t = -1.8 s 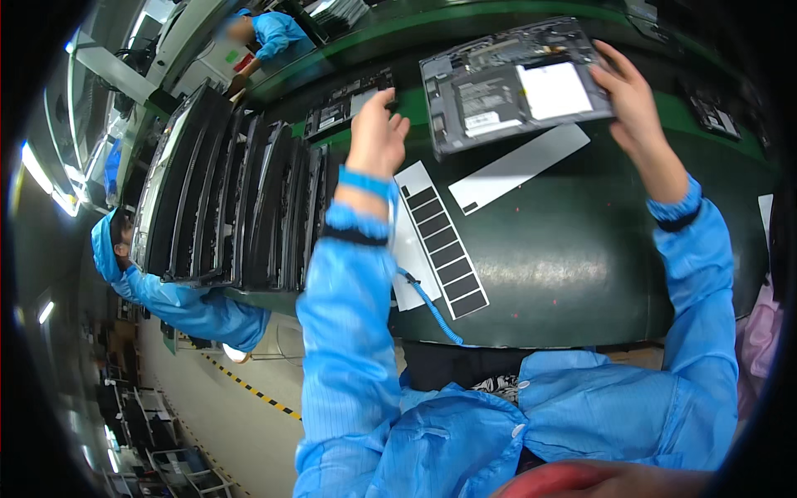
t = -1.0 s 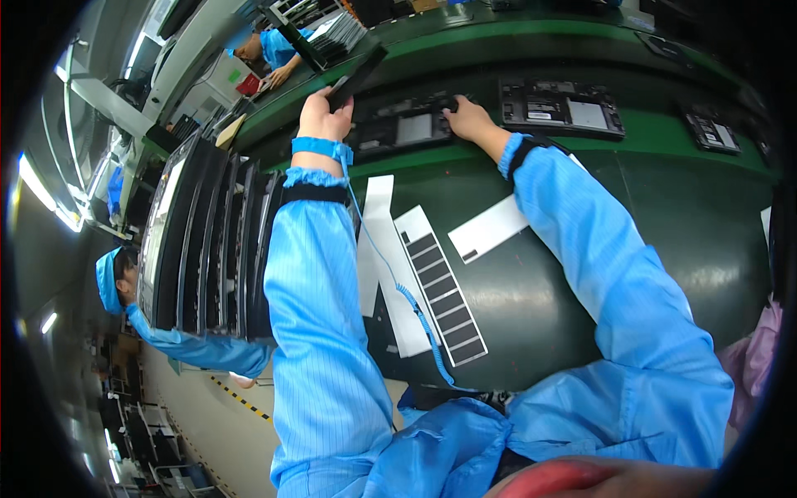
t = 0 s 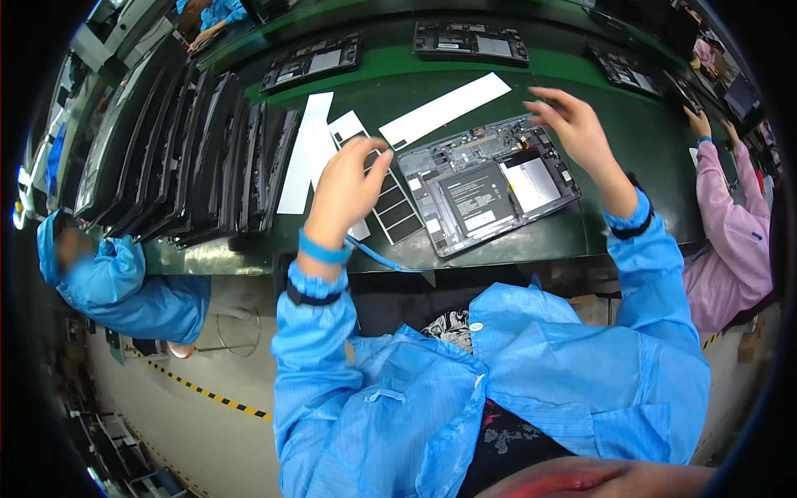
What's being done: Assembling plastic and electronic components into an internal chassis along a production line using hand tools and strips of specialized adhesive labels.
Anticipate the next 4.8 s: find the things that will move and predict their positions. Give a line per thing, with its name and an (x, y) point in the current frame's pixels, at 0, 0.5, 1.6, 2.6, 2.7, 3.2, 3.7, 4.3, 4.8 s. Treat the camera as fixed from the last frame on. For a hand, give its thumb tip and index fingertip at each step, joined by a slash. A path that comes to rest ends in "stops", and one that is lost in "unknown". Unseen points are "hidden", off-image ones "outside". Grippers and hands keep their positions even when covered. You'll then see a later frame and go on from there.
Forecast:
black tweezers: hidden (431, 109) (514, 113) (514, 115) (513, 115) (512, 118) (522, 105) (394, 99) (371, 114)
left hand: (386, 152)/(383, 147) (394, 146)/(397, 126) (459, 131)/(450, 141) (474, 138)/(458, 149) (471, 138)/(455, 149) (471, 138)/(451, 147) (470, 134)/(441, 149) (372, 168)/(358, 147) (384, 175)/(345, 135)
right hand: (536, 108)/(535, 90) (417, 109)/(425, 116) (507, 109)/(501, 114) (506, 111)/(504, 120) (503, 111)/(503, 121) (501, 117)/(501, 125) (515, 97)/(508, 100) (379, 102)/(386, 110) (359, 118)/(370, 121)

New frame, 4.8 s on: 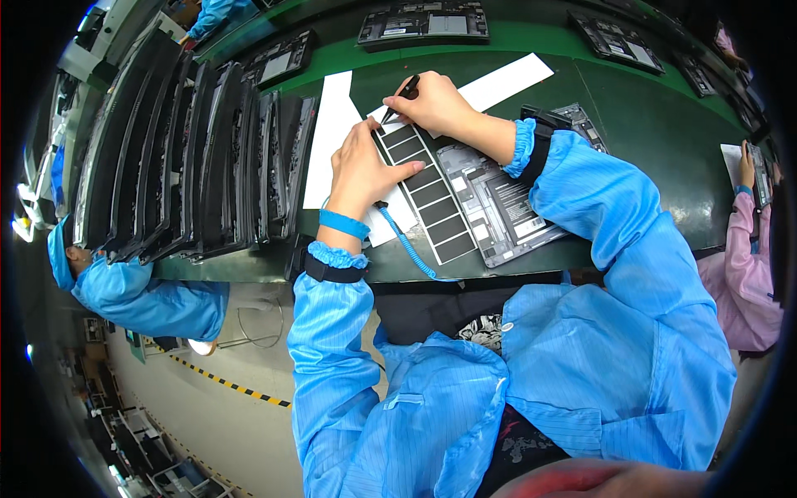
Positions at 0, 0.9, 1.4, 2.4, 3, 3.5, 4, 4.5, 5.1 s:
black tweezers: (401, 98) (535, 128) (532, 128) (450, 90) (429, 99) (427, 101) (424, 103) (514, 77) (589, 105)
left hand: (417, 167)/(371, 122) (490, 212)/(487, 183) (498, 213)/(493, 184) (422, 143)/(406, 128) (422, 159)/(398, 128) unknown
right hand: (388, 103)/(399, 106) (526, 124)/(519, 126) (523, 124)/(517, 124) (441, 87)/(445, 92) (416, 99)/(425, 104) (414, 100)/(423, 108) (413, 108)/(415, 107) (507, 74)/(498, 77) (585, 101)/(575, 101)

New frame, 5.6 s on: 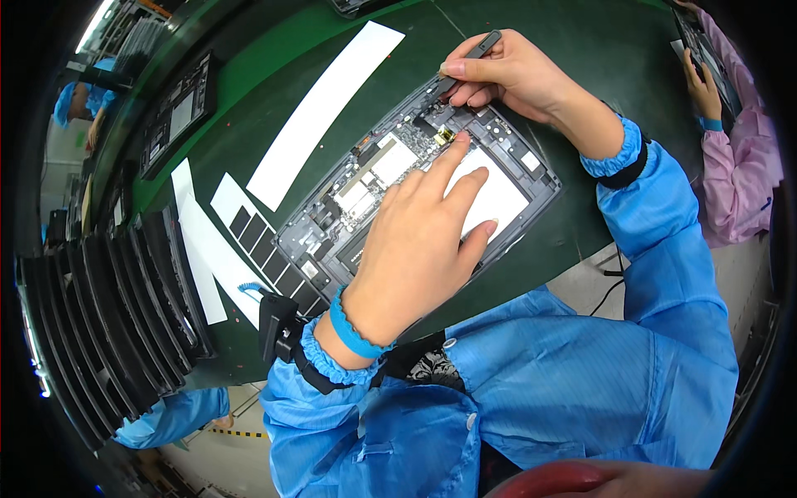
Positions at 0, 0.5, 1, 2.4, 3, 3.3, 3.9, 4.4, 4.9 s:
open laptop chassis with battery: (417, 205) (417, 205) (417, 205) (244, 56) (242, 60) (253, 61) (220, 79) (174, 110) (174, 110)
open laptop chassis with battery: (178, 115) (178, 115) (178, 115) (178, 115) (150, 150) (166, 132) (133, 86) (444, 193) (425, 205)
left hand: (482, 224)/(479, 177) (487, 215)/(475, 153) (361, 289)/(318, 257) (183, 240)/(189, 225) (168, 169)/(154, 149) (154, 150)/(154, 160) (144, 101)/(160, 97) (292, 301)/(281, 287) (311, 184)/(295, 164)
right hand: (450, 65)/(442, 70) (449, 65)/(443, 70) (514, 52)/(497, 40) (285, 6)/outside (290, 11)/outside (287, 16)/outside outside (507, 87)/(485, 47) (478, 44)/(462, 23)

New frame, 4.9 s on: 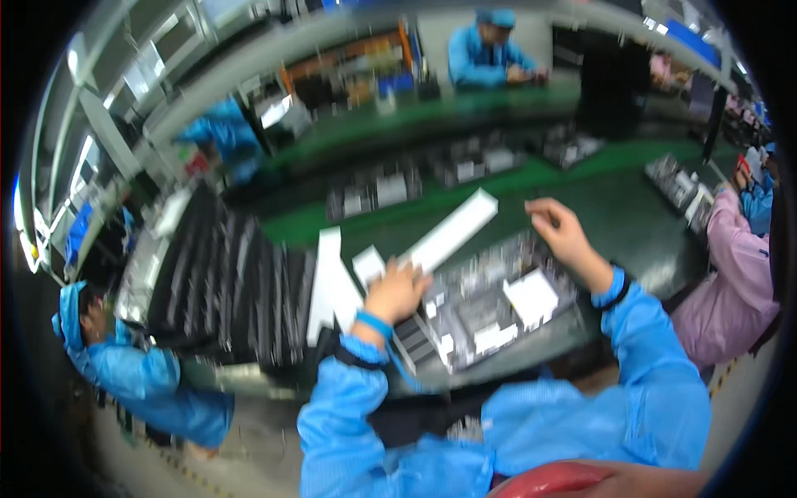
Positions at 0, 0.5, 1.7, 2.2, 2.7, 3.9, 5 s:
white backing strip: (446, 237) (438, 227) (336, 311) (336, 290) (343, 296) (338, 309) (347, 295)
white backing strips: (333, 286) (333, 286) (333, 286) (346, 298) (351, 299) (347, 308) (350, 309)
left hand: (424, 278)/(413, 266) (412, 247)/(397, 240) (331, 300)/(323, 302) (359, 310)/(319, 307) (357, 317)/(319, 315) (353, 313)/(337, 310) (359, 326)/(344, 324)
right hand: (534, 214)/(528, 202) outside unknown

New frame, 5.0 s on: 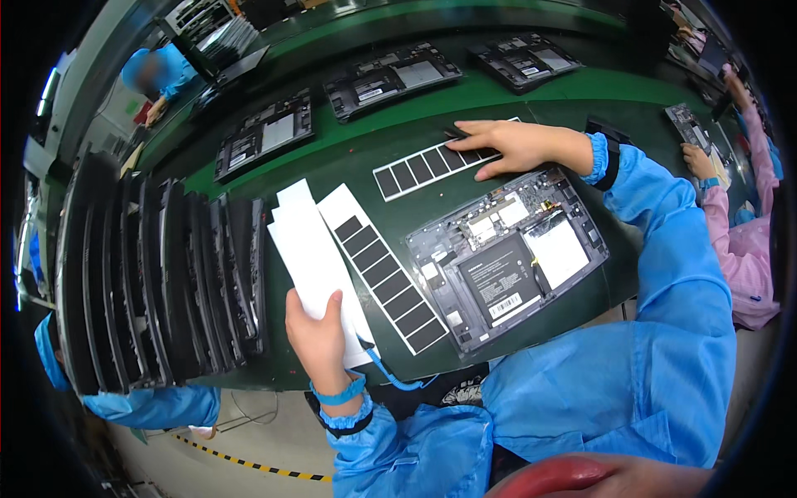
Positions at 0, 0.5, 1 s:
open laptop chassis with battery: (392, 80) (379, 85) (426, 51)
right hand: (477, 167)/(451, 138) (414, 65)/(426, 51) (471, 24)/(478, 9)

